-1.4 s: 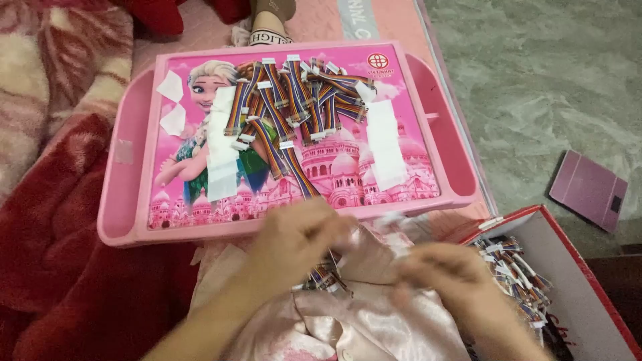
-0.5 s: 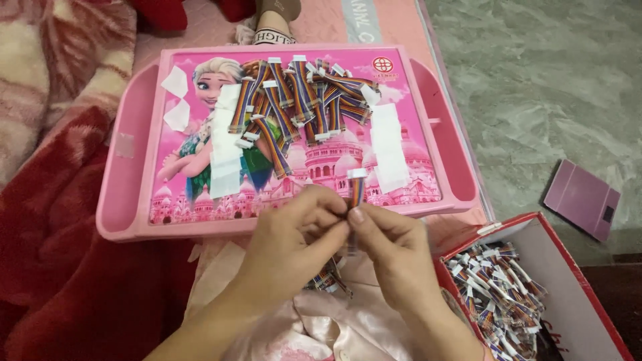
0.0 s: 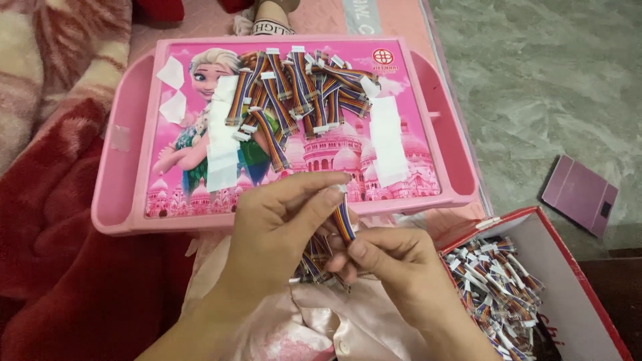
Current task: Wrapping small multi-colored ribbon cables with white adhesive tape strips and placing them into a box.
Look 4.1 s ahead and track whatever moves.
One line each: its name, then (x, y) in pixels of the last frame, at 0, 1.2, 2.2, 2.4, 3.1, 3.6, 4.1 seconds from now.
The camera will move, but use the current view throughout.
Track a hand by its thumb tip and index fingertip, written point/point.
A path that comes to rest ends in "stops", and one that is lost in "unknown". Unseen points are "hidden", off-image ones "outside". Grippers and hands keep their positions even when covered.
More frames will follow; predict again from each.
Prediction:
multi-colored ribbon cable: (344, 223) (442, 181) (438, 199) (433, 200) (387, 199) (384, 220) (368, 235)
white tape piece: hidden hidden (381, 222) (389, 212) (375, 207) (376, 219) (369, 229)
left hand: (336, 197)/(348, 181) (400, 151)/(400, 154) (387, 215)/(371, 199) (401, 209)/(389, 149) (398, 207)/(367, 224) (349, 181)/(358, 239) (374, 249)/(366, 258)
right hand: (351, 249)/(338, 258) (439, 188)/(431, 184) (435, 215)/(411, 200) (434, 215)/(419, 214) (404, 231)/(387, 207) (388, 238)/(399, 226) (387, 251)/(387, 248)

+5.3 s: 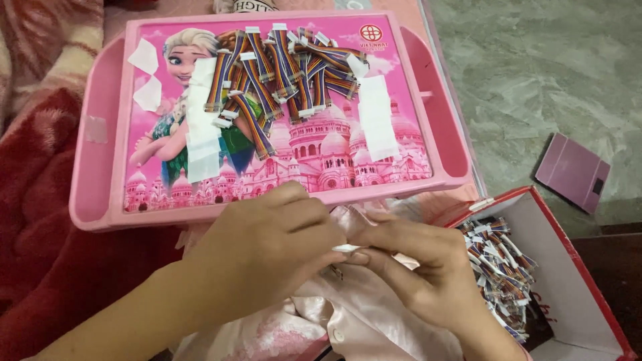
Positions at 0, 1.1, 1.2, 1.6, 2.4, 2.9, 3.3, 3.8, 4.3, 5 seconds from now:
multi-colored ribbon cable: (253, 125) (341, 194) (345, 192) (333, 234) (440, 142) (438, 144) (436, 144) (463, 126) (437, 155) (382, 161)
white tape piece: hidden hidden hidden hidden hidden hidden hidden (395, 108) (392, 142) (377, 179)
left hand: (340, 243)/(321, 250) (342, 213)/(341, 219) (343, 206)/(331, 215) (348, 244)/(342, 238) (357, 98)/(359, 100) (352, 97)/(355, 96) (365, 74)/(369, 73) (414, 100)/(414, 104) (377, 151)/(378, 149) (394, 173)/(364, 187)
right hand: (357, 255)/(350, 245) (356, 215)/(345, 193) (359, 208)/(349, 196) (349, 244)/(329, 249) (438, 147)/(431, 147) (437, 147)/(427, 146) (436, 147)/(427, 147) (457, 136)/(453, 141) (436, 173)/(427, 168) (393, 193)/(386, 172)

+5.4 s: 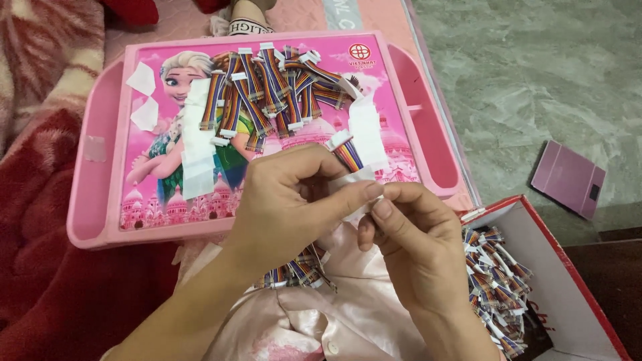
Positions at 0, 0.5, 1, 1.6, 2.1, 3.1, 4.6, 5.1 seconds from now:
multi-colored ribbon cable: (360, 178) (349, 221) (355, 242) (343, 247) (345, 251) (427, 227) hidden hidden
multi-colored ribbon cable: hidden hidden hidden hidden hidden hidden (367, 200) (417, 171)
white tape piece: (355, 193) (358, 204) (353, 237) (340, 245) (345, 250) (427, 227) hidden hidden
left hand: (375, 187)/(344, 201) (320, 241)/(354, 237) (346, 243)/(313, 259) (336, 245)/(308, 261) (329, 234)/(311, 256) (271, 143)/(268, 153) (358, 205)/(359, 202) (356, 132)/(354, 136)
right hand: (377, 208)/(377, 195) (372, 235)/(376, 224) (366, 253)/(375, 215) (362, 250)/(353, 244) (359, 259)/(349, 243) (438, 241)/(432, 256) (371, 222)/(364, 232) (416, 177)/(407, 175)

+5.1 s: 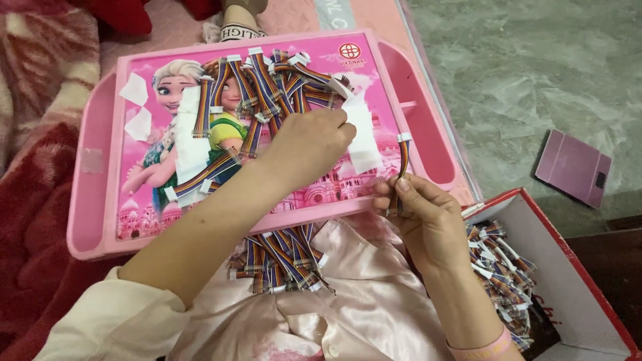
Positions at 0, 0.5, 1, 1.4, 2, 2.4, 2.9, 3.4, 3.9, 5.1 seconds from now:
multi-colored ribbon cable: (401, 174) (398, 174) (402, 177) (413, 172) (334, 154) (327, 140) (329, 187) (324, 198) (333, 211) (380, 212)
white tape piece: hidden hidden hidden hidden (301, 198) (295, 216) (287, 240) (293, 230) (297, 234) (287, 262)
strip of overlapping white tape pieces: hidden hidden (358, 89) (350, 97) (263, 189) (158, 187) (205, 239) (243, 242) (245, 241) hidden
left hand: (339, 137)/(338, 142) (349, 138)/(346, 142) (328, 52)/(341, 50) (335, 78)/(335, 79) (250, 157)/(257, 164) (130, 162)/(139, 157) (184, 202)/(202, 195) (240, 234)/(242, 231) (237, 230)/(241, 237) (279, 264)/(278, 264)
right hand: (401, 181)/(392, 179) (398, 179)/(389, 177) (401, 185)/(395, 184) (411, 181)/(403, 181) (328, 160)/(314, 180) (324, 147)/(331, 172) (300, 227)/(336, 213) (298, 214)/(330, 224) (305, 224)/(342, 232) (413, 195)/(377, 236)

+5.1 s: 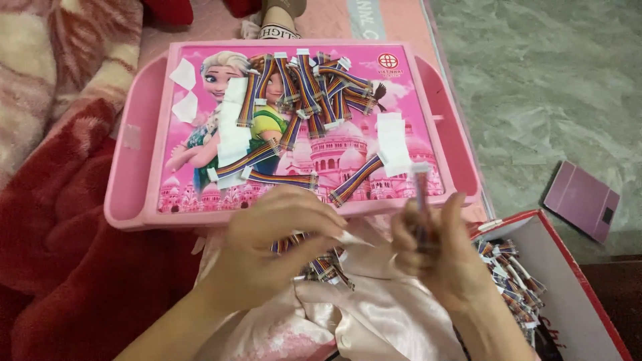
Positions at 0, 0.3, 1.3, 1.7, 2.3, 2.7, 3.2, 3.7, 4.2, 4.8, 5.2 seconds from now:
multi-colored ribbon cable: (423, 209) (388, 226) (368, 211) (364, 215) (363, 213) (367, 228) (350, 250) (360, 266) (353, 266) (352, 269) (359, 250)
white tape piece: (351, 239) (343, 204) (361, 232) (361, 225) (355, 223) (364, 226) (357, 240) (355, 266) (347, 266) (348, 268) (358, 248)
left hand: (342, 240)/(343, 239) (337, 221)/(342, 199) (365, 230)/(353, 225) (368, 224)/(354, 227) (369, 223)/(354, 227) (333, 189)/(343, 211) (356, 258)/(338, 273) (355, 281)/(345, 271) (347, 272)/(339, 266) (346, 259)/(325, 269) (360, 273)/(369, 224)
right hand: (459, 195)/(417, 231) (394, 221)/(372, 231) (374, 235)/(371, 210) (371, 238)/(369, 215) (370, 244)/(369, 224) (375, 248)/(383, 236) (369, 267)/(377, 264) (370, 268)/(366, 260) (372, 271)/(358, 259) (372, 271)/(354, 261) (364, 264)/(352, 255)

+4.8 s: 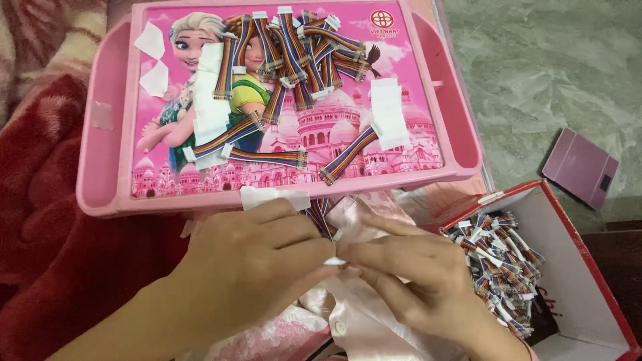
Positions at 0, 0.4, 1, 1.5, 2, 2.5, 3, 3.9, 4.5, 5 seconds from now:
multi-colored ribbon cable: (339, 262) (347, 240) (362, 224) hidden hidden hidden hidden hidden hidden hidden
multi-colored ribbon cable: (350, 153) (350, 153) (350, 153) (368, 141) (418, 188) (397, 236) (456, 156) (453, 155) (464, 164) (421, 180)
white tape piece: (335, 261) (346, 238) (362, 223) hidden hidden hidden hidden hidden hidden hidden
white tape piece: hidden hidden hidden hidden hidden hidden hidden hidden (423, 179) (386, 204)
left hand: (333, 251)/(309, 263) (347, 268)/(357, 212) (354, 200)/(328, 239) (362, 145)/(345, 161) (400, 192)/(392, 177) (395, 245)/(393, 244) (383, 123)/(376, 125) (390, 129)/(379, 126) (414, 184)/(394, 178) (389, 203)/(378, 209)
right hand: (361, 264)/(342, 253) (353, 255)/(341, 244) (363, 245)/(354, 246) (509, 229)/(505, 223) (408, 197)/(393, 214) (396, 261)/(374, 270) (448, 166)/(437, 162) (445, 164)/(433, 159) (453, 180)/(440, 175) (414, 195)/(405, 184)

